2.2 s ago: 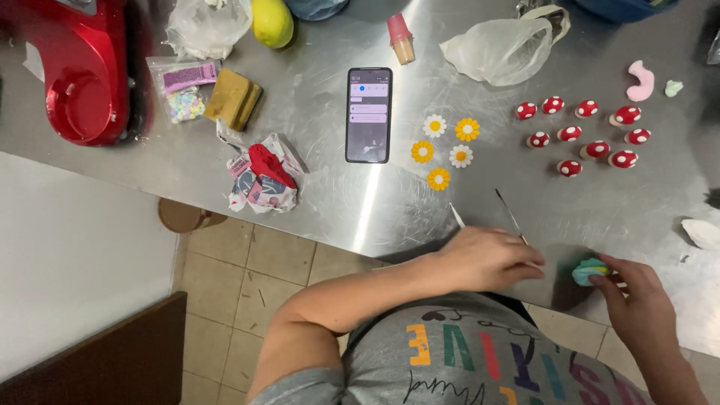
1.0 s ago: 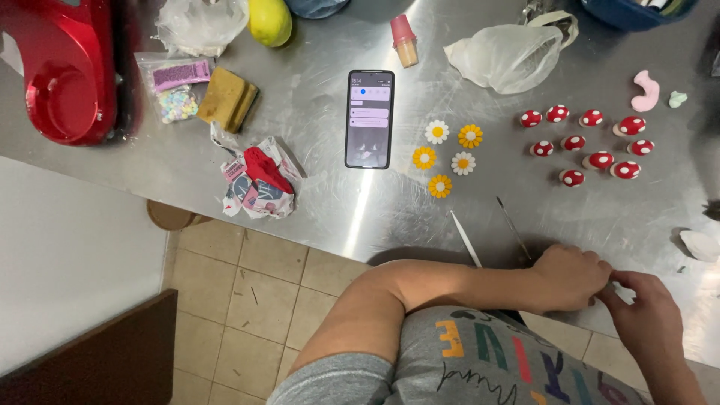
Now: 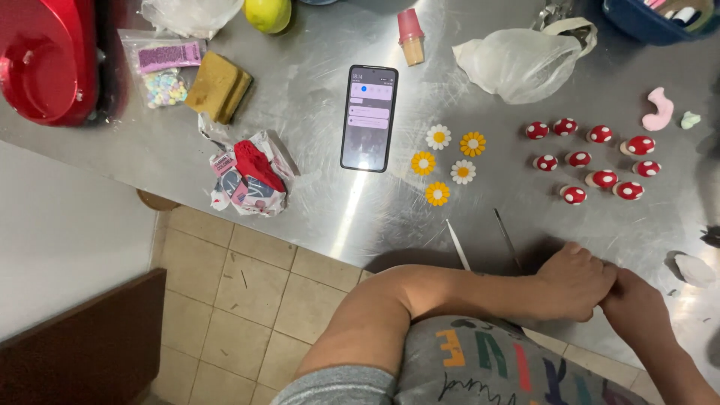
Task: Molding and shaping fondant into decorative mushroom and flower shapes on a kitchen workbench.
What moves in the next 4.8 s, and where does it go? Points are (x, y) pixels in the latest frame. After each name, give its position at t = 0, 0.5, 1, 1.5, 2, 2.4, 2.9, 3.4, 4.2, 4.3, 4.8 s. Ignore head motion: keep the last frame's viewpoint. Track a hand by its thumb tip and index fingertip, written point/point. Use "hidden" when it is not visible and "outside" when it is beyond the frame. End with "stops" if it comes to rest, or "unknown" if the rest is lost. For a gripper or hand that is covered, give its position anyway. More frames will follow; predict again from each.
turquoise fondant lump: hidden hidden hidden (612, 287) (592, 288) (576, 289) (577, 290) (578, 302) (600, 300) (597, 298) (600, 294)
small pale green fondant piece: (690, 119) (690, 119) (690, 119) (690, 119) (690, 119) (690, 119) (690, 119) (690, 119) (690, 119) (690, 119) (688, 176)
left hand: (589, 302)/(597, 281) (593, 293)/(599, 282) (590, 292)/(594, 289) (611, 302)/(602, 279) (586, 295)/(588, 298) (589, 273)/(579, 269) (570, 296)/(574, 280) (563, 303)/(566, 285) (583, 295)/(585, 274) (582, 297)/(586, 275) (593, 313)/(593, 271)
right hand: (609, 293)/(600, 292) (604, 299)/(604, 293) (616, 288)/(603, 279) (620, 283)/(618, 286) (605, 304)/(597, 299) (599, 281)/(601, 266) (589, 299)/(603, 294) (564, 301)/(588, 294) (609, 287)/(617, 279) (648, 242)/(644, 235) (668, 177)/(673, 166)

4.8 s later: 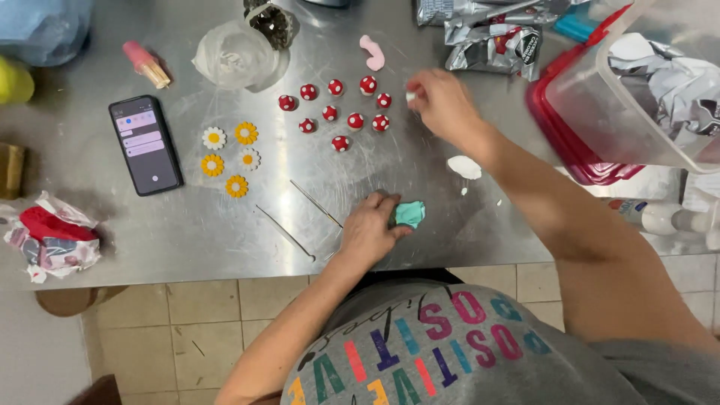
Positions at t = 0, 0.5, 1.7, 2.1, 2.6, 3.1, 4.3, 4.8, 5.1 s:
turquoise fondant lump: (408, 214) (410, 214) (399, 213) (403, 207) (401, 215) (399, 202) (403, 195) (405, 207) (404, 201)
left hand: (408, 231)/(398, 198) (408, 228)/(399, 208) (403, 222)/(399, 207) (399, 221)/(395, 197) (397, 200)/(388, 194) (392, 206)/(389, 191) (383, 205)/(381, 187) (399, 192)/(401, 190) (396, 180)/(402, 176)
right hand: (413, 103)/(413, 94) (413, 220)/(418, 203) (407, 217)/(412, 210) (406, 212)/(416, 201) (399, 198)/(404, 188) (402, 209)/(408, 188) (412, 212)/(420, 197) (402, 211)/(416, 203) (403, 198)/(417, 183)

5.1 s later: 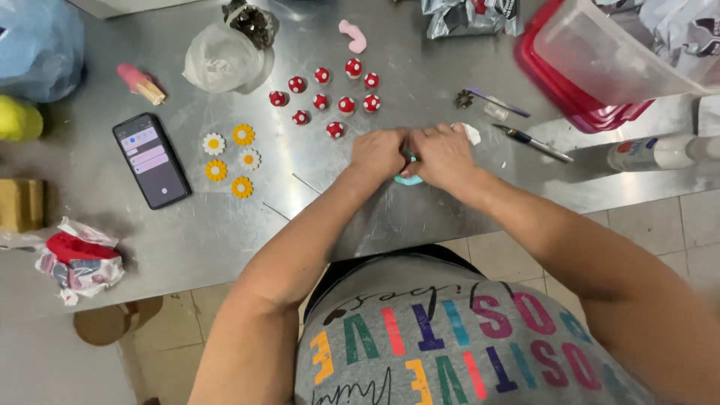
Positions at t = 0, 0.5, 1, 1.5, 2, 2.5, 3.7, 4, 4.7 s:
turquoise fondant lump: (408, 170) (405, 159) (406, 166) (417, 188) (417, 178) (409, 160) (402, 189) (412, 190) (407, 203)
left hand: (397, 148)/(403, 144) (399, 169)/(391, 150) (407, 170)/(401, 153) (411, 203)/(408, 187) (409, 170)/(410, 164) (409, 165)/(399, 157) (404, 178)/(409, 180) (400, 180)/(414, 184) (429, 215)/(417, 220)
right hand: (406, 167)/(419, 149) (406, 157)/(401, 134) (411, 178)/(403, 144) (417, 197)/(418, 176) (417, 175)/(424, 163) (429, 166)/(422, 135) (381, 227)/(390, 162) (394, 207)/(394, 169) (411, 188)/(396, 209)

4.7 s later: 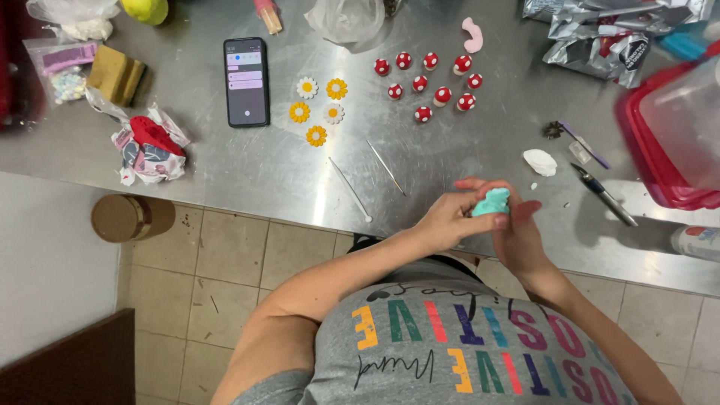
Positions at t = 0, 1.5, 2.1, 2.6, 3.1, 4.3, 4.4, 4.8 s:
turquoise fondant lump: (491, 205) (479, 210) (489, 200) (484, 215) (481, 206) (475, 199) (473, 193) (498, 190)
left hand: (505, 223)/(488, 225) (489, 203)/(472, 225) (499, 214)/(484, 223) (491, 191)/(484, 227) (505, 222)/(479, 218) (419, 203)/(412, 168) (356, 178)/(343, 152) (256, 138)/(241, 111)
right hand: (512, 189)/(479, 207) (473, 218)/(474, 190) (533, 202)/(480, 187) (481, 213)/(471, 199) (516, 188)/(461, 180) (475, 182)/(480, 209) (487, 174)/(476, 202) (495, 175)/(496, 165)

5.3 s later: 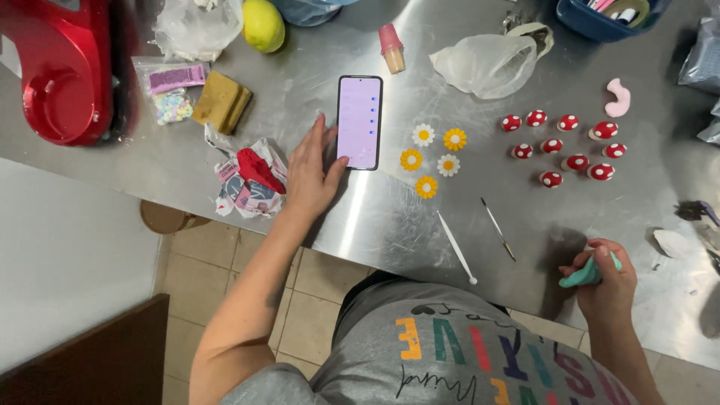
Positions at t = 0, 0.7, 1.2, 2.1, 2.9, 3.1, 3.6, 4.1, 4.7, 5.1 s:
left hand: (345, 159)/(320, 119) (338, 191)/(331, 147) (329, 184)/(316, 137) (330, 188)/(322, 140) (325, 188)/(316, 140) (322, 187)/(314, 141) (325, 188)/(315, 142) (324, 188)/(316, 143) (329, 192)/(325, 147) (478, 266)/(487, 249)

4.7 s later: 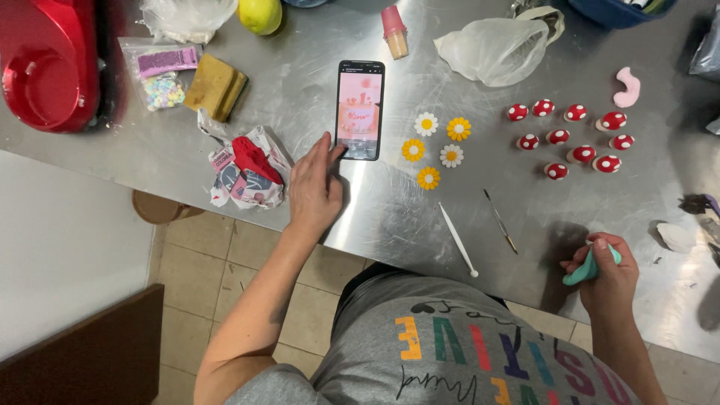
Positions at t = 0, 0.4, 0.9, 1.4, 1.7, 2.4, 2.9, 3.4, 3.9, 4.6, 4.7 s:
turquoise fondant lump: (591, 267) (593, 258) (579, 279) (596, 311) (600, 313) (568, 299) (568, 277) (596, 303) (569, 285) (561, 306) (558, 301)
left hand: (330, 184)/(327, 138) (483, 261)/(492, 243) (569, 295)/(563, 303) (604, 319)/(561, 334) (581, 342)/(579, 334) (576, 303)/(557, 306) (579, 277)/(556, 305) (610, 337)/(575, 297) (590, 298)/(533, 293) (615, 301)/(563, 298) (608, 295)/(557, 291)
right hand: (600, 239)/(591, 240) (606, 251)/(594, 237) (585, 283)/(573, 261) (634, 283)/(602, 298) (676, 273)/(625, 289) (632, 327)/(566, 246) (551, 321)/(582, 253) (621, 290)/(589, 285) (566, 301)/(565, 277) (558, 295)/(550, 302) (558, 295)/(557, 296)

